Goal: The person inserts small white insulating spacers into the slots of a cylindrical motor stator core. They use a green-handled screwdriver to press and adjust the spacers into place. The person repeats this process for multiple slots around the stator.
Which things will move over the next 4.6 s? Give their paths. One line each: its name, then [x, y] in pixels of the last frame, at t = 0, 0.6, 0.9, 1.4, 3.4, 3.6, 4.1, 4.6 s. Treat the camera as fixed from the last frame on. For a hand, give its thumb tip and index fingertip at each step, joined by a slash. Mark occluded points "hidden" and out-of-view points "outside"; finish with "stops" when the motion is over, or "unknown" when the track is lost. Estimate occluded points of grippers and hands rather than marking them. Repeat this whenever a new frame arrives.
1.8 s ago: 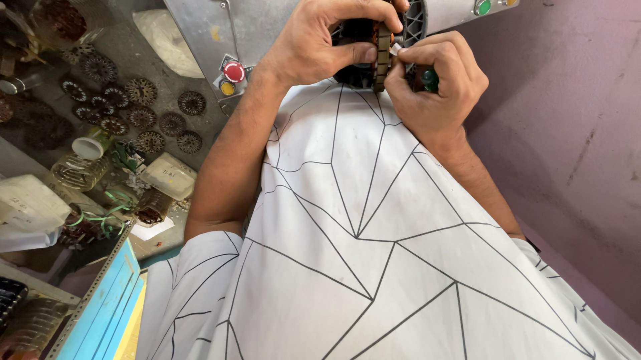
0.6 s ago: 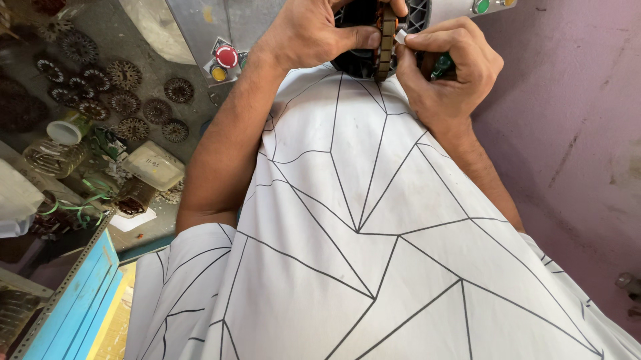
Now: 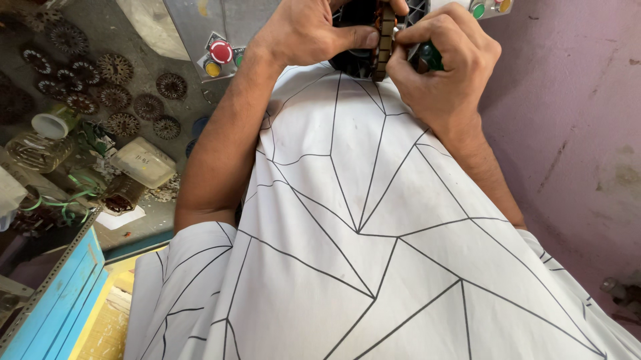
green-handled screwdriver: [428, 58] [424, 61] [430, 57] [429, 59] [435, 82] stops
right hand: [405, 42]/[408, 42] [401, 47]/[405, 41] [403, 45]/[406, 41] [405, 51]/[409, 40] [406, 74]/[410, 61] [407, 74]/[411, 59] [405, 76]/[409, 62] [406, 68]/[410, 56]

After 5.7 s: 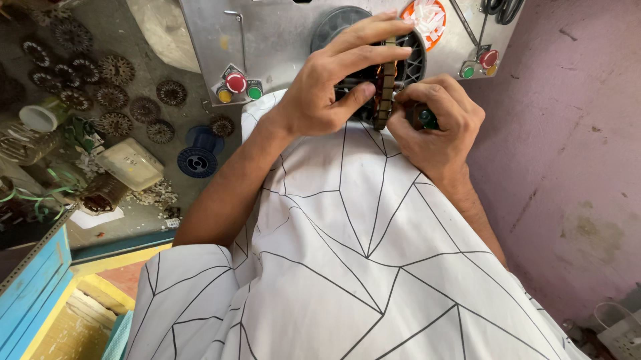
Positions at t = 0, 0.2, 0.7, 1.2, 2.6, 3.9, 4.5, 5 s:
copper-wound stator core on a shaft: [387, 85] [385, 88] [384, 90] [384, 89] [385, 94] [389, 85] [409, 81] [397, 119]
green-handled screwdriver: [425, 117] [424, 118] [421, 116] [428, 104] [431, 96] [434, 92] [492, 81] outside
left hand: [365, 87]/[397, 55] [382, 90]/[405, 63] [382, 92]/[393, 70] [381, 92]/[396, 70] [369, 114]/[398, 70] [374, 91]/[400, 64] [380, 76]/[413, 30] [385, 89]/[392, 60]
right hand: [401, 101]/[402, 94] [401, 101]/[401, 93] [401, 99]/[401, 92] [403, 97]/[403, 93] [403, 95]/[407, 92] [401, 92]/[405, 74] [471, 65]/[499, 28] unknown

